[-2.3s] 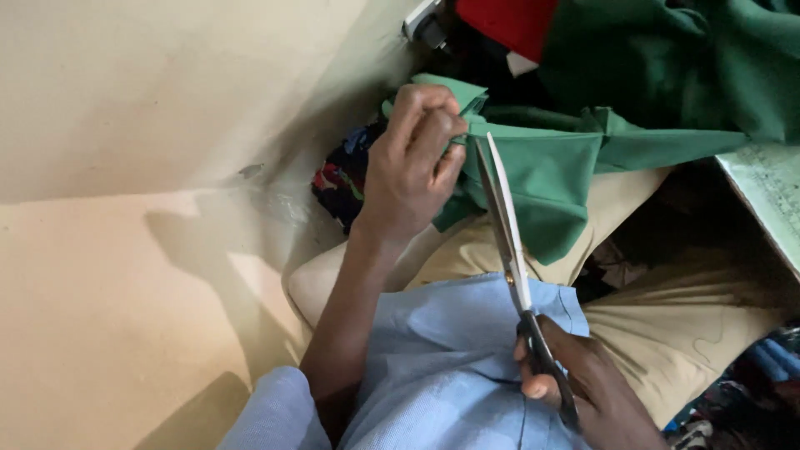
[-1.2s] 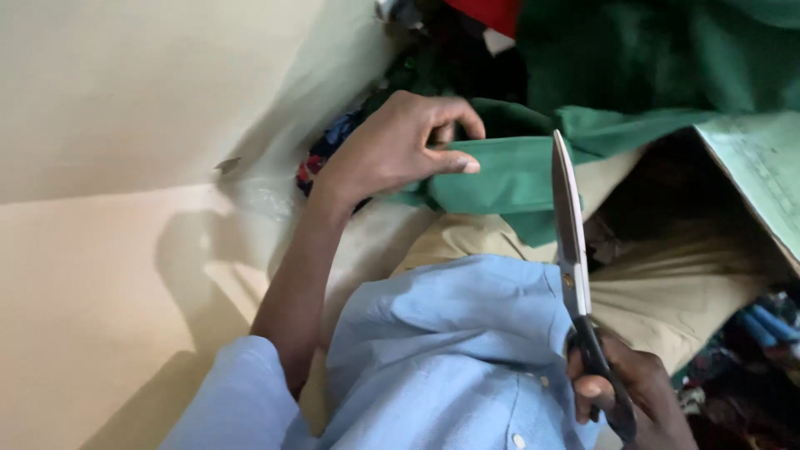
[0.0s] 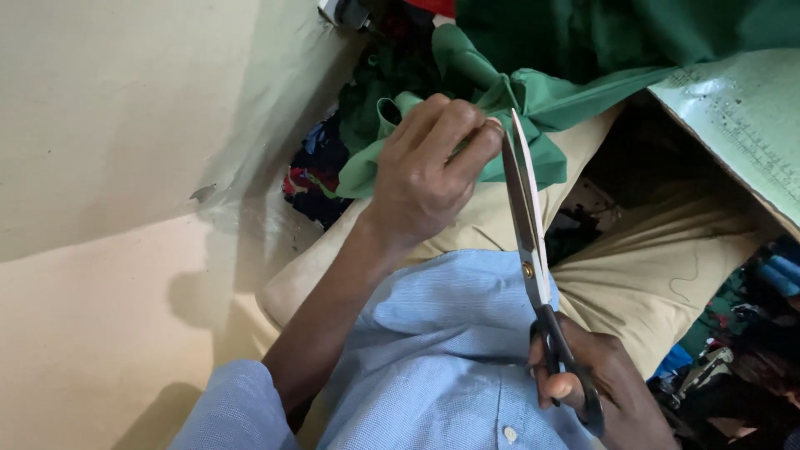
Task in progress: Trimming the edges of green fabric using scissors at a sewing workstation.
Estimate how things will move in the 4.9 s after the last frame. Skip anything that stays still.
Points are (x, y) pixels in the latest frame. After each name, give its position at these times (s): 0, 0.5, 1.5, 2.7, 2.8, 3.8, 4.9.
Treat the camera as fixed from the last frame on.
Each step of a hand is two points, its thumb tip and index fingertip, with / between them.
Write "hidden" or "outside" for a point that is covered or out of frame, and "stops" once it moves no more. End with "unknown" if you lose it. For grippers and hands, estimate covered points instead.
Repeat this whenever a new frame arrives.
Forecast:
black-handled tailor's scissors: (534, 270) (541, 266) (593, 221) (679, 273) (684, 267) (464, 256) (469, 265)
green fabric garment: (525, 100) (529, 98) (565, 62) (598, 33) (556, 8) (481, 64) (459, 60)
left hand: (494, 112)/(483, 136) (484, 106)/(485, 111) (518, 55)/(528, 78) outside outside (410, 124)/(400, 115) (390, 120)/(389, 108)
right hand: (550, 370)/(530, 372) (545, 358)/(551, 375) (603, 317)/(607, 318) (669, 355)/(629, 358) (673, 351)/(634, 355) (500, 349)/(475, 355) (487, 354)/(490, 368)

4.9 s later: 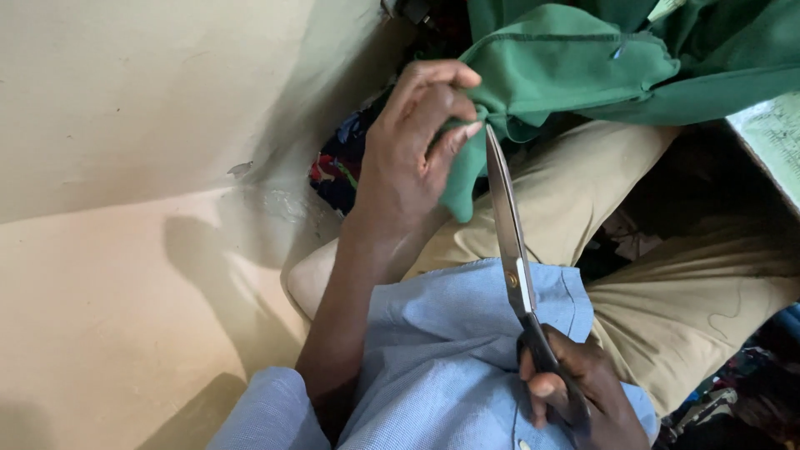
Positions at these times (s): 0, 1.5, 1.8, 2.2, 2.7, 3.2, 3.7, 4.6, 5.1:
black-handled tailor's scissors: (518, 280) (616, 272) (629, 293) (616, 281) (608, 261) (609, 261) (607, 268) (719, 309) outside
green fabric garment: (556, 72) (592, 77) (611, 85) (696, 78) (664, 58) (660, 57) (674, 61) (763, 41) (703, 42)
left hand: (469, 124)/(473, 113) (500, 104)/(512, 109) (512, 131)/(563, 105) (619, 105)/(626, 101) (633, 88)/(642, 90) (637, 89)/(656, 79) (617, 86)/(641, 65) outside (603, 43)/(582, 32)
right hand: (534, 373)/(526, 387) (628, 365)/(642, 373) (623, 380)/(618, 389) (620, 380)/(576, 377) (630, 364)/(570, 356) (619, 365)/(576, 356) (601, 358)/(588, 366) (718, 408)/(650, 390) outside

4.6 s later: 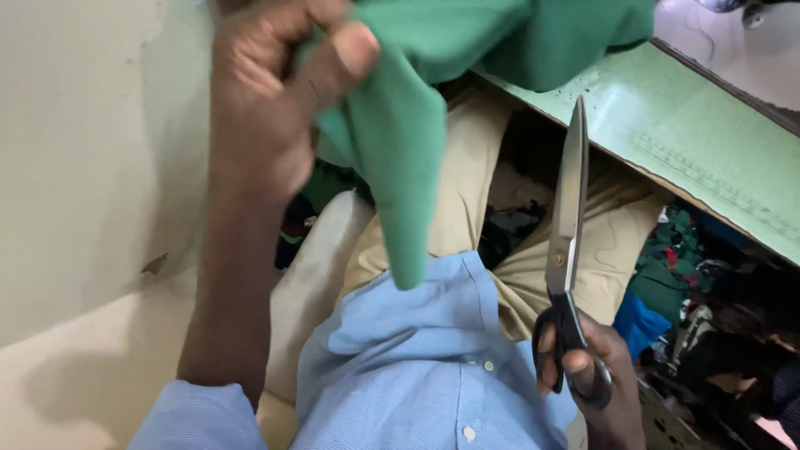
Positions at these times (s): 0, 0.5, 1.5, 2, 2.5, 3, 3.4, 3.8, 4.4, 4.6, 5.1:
black-handled tailor's scissors: (561, 260) (785, 68) (454, 277) (373, 264) (421, 240) (450, 262) (432, 272) (422, 265) (435, 263) (438, 261) (491, 258)
green fabric garment: (419, 69) (439, 62) (382, 110) (315, 111) (292, 127) (355, 124) (383, 112) (375, 109) (361, 110) (371, 108) (423, 100)
left hand: (371, 41)/(364, 47) (363, 85)/(347, 81) (279, 190)/(273, 180) (234, 171)/(245, 184) (234, 169)/(234, 190) (310, 205)/(301, 189) (358, 164)/(349, 146) (359, 152)/(347, 150) (343, 145)/(340, 160) (354, 141)/(341, 150) (383, 134)/(373, 130)
right hand: (573, 346)/(542, 348) (776, 112)/(726, 177) (481, 361)/(481, 364) (400, 350)/(417, 340) (456, 328)/(477, 310) (471, 343)/(490, 349) (458, 354)/(453, 360) (448, 348)/(441, 355) (447, 352)/(459, 354) (451, 347)/(468, 354) (499, 345)/(493, 355)

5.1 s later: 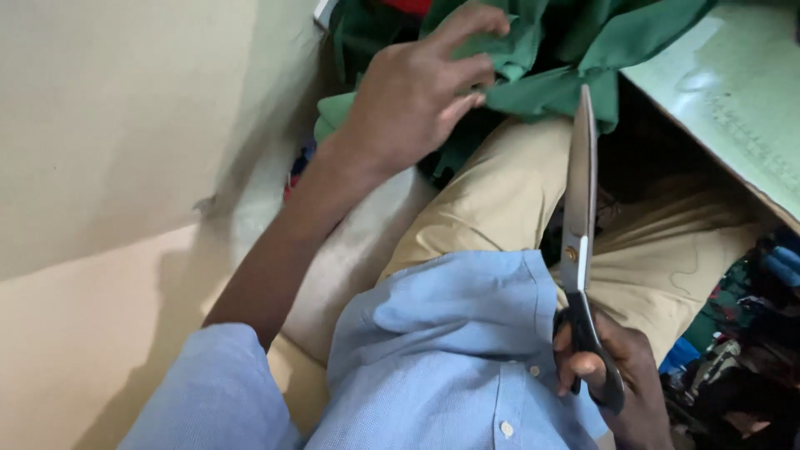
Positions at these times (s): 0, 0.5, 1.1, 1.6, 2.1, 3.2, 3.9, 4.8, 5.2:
black-handled tailor's scissors: (575, 254) (588, 252) (474, 262) (472, 243) (494, 239) (530, 284) (525, 279) (575, 275) (565, 285)
green fabric garment: (544, 63) (497, 149) (477, 135) (432, 126) (429, 133) (505, 124) (513, 114) (530, 105) (471, 83)
left hand: (483, 97)/(477, 90) (416, 155)/(426, 139) (383, 141)/(380, 136) (357, 117)/(348, 140) (355, 117)/(352, 136) (489, 162)/(475, 141) (482, 127)/(466, 159) (517, 111)/(504, 92) (399, 83)/(395, 85)
right hand: (577, 349)/(554, 355) (590, 358)/(564, 355) (488, 354)/(500, 363) (487, 352)/(494, 330) (513, 346)/(532, 328) (554, 380)/(522, 377) (553, 382)/(529, 382) (581, 364)/(558, 370) (574, 372)/(551, 377)

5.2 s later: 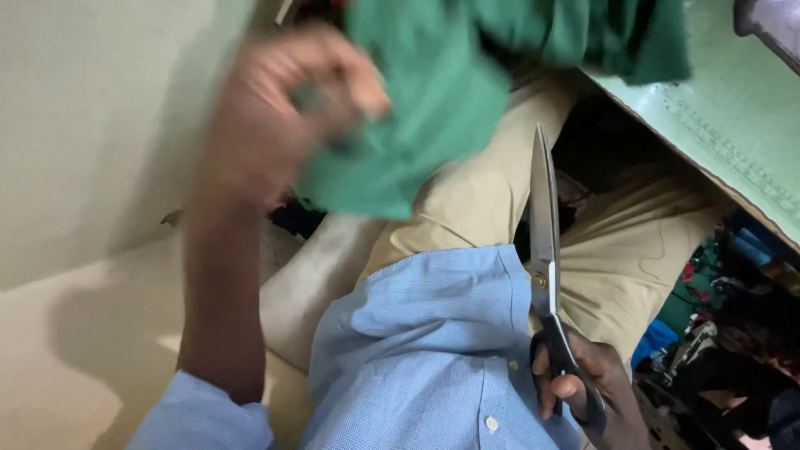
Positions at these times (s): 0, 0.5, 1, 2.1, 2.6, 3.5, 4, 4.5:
black-handled tailor's scissors: (544, 281) (633, 217) (593, 224) (437, 263) (449, 250) (507, 258) (501, 277) (487, 268)
green fabric garment: (438, 87) (455, 71) (485, 98) (405, 88) (392, 95) (444, 98) (472, 98) (470, 88)
left hand: (366, 91)/(362, 92) (410, 177)/(402, 168) (402, 193)/(389, 198) (305, 134)/(306, 148) (312, 136)/(308, 153) (390, 167)/(368, 159) (428, 152)/(423, 135) (446, 125)/(437, 138)
right hand: (556, 367)/(536, 373) (580, 287)/(559, 310) (636, 316)/(537, 323) (459, 367)/(464, 347) (471, 350)/(485, 335) (523, 348)/(530, 357) (515, 363)/(503, 374) (508, 360)/(486, 365)

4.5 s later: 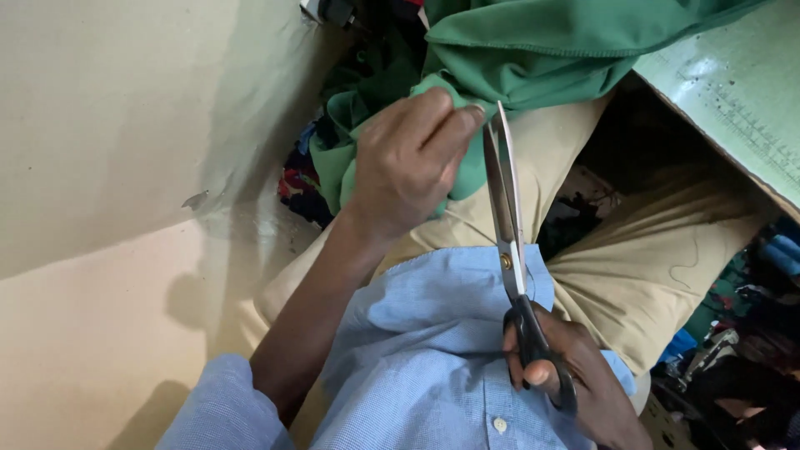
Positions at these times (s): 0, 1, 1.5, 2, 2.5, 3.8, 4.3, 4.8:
black-handled tailor's scissors: (511, 261) (515, 277) (584, 269) (545, 274) (455, 256) (495, 217) (530, 228) (517, 263)
green fabric garment: (506, 69) (505, 70) (543, 49) (491, 109) (463, 88) (406, 97) (464, 109) (487, 102)
left hand: (477, 108)/(467, 122) (470, 106)/(474, 95) (516, 92)/(508, 76) (395, 135)/(385, 136) (332, 111)/(329, 117) (306, 108)/(313, 142) (375, 124)/(365, 115) (440, 125)/(426, 115)
right hand: (531, 357)/(504, 360) (530, 370)/(509, 373) (588, 364)/(549, 358) (550, 367)/(528, 375) (482, 351)/(479, 345) (524, 323)/(535, 301) (543, 319)/(558, 324) (539, 356)/(514, 357)

